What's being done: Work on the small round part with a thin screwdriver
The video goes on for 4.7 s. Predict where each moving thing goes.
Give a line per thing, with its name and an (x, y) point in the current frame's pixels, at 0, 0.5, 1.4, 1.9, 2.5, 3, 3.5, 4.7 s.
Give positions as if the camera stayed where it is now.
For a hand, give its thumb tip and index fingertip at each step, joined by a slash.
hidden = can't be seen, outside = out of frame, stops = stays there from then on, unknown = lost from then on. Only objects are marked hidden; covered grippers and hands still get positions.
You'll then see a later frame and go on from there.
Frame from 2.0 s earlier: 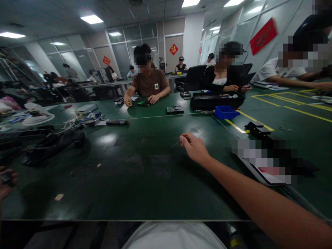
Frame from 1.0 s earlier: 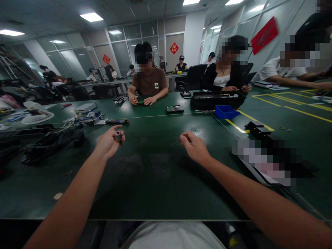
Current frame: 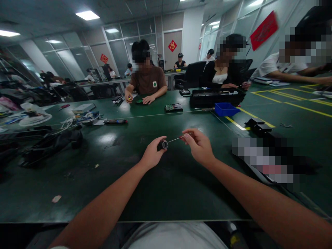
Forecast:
right hand: (184, 135)/(182, 134) (180, 137)/(182, 141) (186, 130)/(183, 133) (186, 129)/(184, 133) (183, 132)/(182, 137) (183, 134)/(179, 139) (186, 129)/(184, 134) (184, 133)/(181, 137)

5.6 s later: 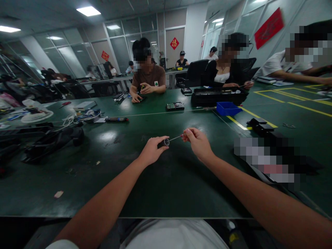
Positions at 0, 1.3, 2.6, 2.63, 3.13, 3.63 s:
left hand: (167, 147)/(169, 137) (165, 145)/(168, 136) (164, 144)/(165, 136) (163, 142)/(164, 135) (171, 145)/(171, 143) (172, 148)/(170, 146)
right hand: (185, 129)/(183, 133) (188, 127)/(186, 131) (183, 134)/(181, 135) (183, 134)/(181, 134) (184, 133)/(181, 134) (181, 136)/(180, 137)

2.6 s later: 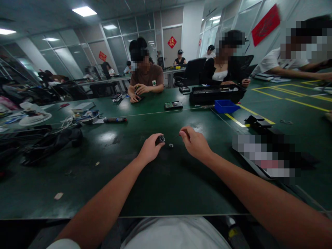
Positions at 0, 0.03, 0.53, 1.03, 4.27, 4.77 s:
small black cylindrical part: (160, 140) (159, 138) (164, 142) (167, 144) hidden hidden
left hand: (163, 143)/(163, 135) (162, 141)/(162, 134) (170, 144)/(170, 142) (171, 147)/(169, 145) unknown

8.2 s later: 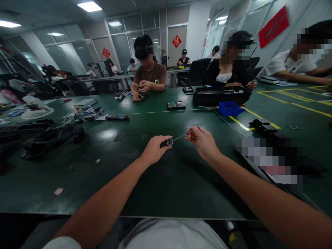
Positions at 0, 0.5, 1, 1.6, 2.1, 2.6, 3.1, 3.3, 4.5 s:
right hand: (192, 125)/(189, 129) (188, 128)/(186, 130) (186, 129)/(185, 135) (186, 133)/(183, 135) (184, 132)/(185, 131) (189, 127)/(188, 131) (183, 132)/(184, 137) (183, 134)/(182, 135) (188, 127)/(187, 131)

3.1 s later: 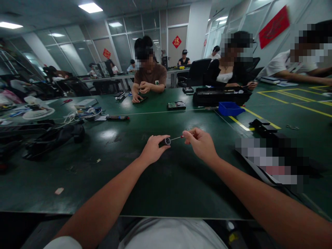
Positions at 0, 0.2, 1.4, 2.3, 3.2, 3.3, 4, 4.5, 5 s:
right hand: (183, 132)/(184, 137) (183, 134)/(183, 135) (188, 127)/(187, 131) (185, 133)/(183, 134) (189, 127)/(187, 131) (188, 128)/(186, 131) (185, 131)/(184, 138) (185, 131)/(185, 129) (189, 127)/(188, 131)

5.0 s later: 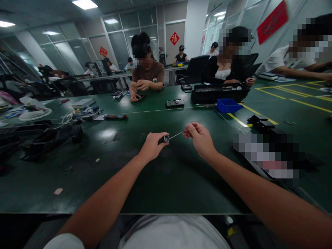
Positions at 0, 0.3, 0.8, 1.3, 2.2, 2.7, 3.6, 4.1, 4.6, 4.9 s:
thin screwdriver with red handle: (181, 133) (180, 132) (179, 132) (180, 132) (179, 133) (179, 135) (184, 127) stops
small black cylindrical part: (164, 139) (165, 140) (164, 139) (164, 139) (164, 139) (164, 140) (160, 136) (170, 140) (164, 137) (138, 134)
small metal ring: hidden hidden hidden hidden hidden hidden (172, 143) (168, 139) (164, 136) hidden
left hand: (168, 143)/(169, 136) (169, 144)/(170, 136) (168, 143)/(168, 134) (167, 143)/(168, 135) (168, 142)/(169, 134) (168, 144)/(169, 136) (164, 139)/(164, 132) (174, 143)/(174, 139) (168, 140)/(168, 138) (143, 127)/(142, 130)
right hand: (188, 124)/(186, 129) (186, 126)/(185, 128) (185, 128)/(183, 131) (187, 127)/(184, 130) (185, 127)/(183, 129) (183, 130)/(180, 134) (191, 122)/(190, 124) (190, 124)/(188, 122) (189, 125)/(187, 123) (188, 125)/(186, 123)

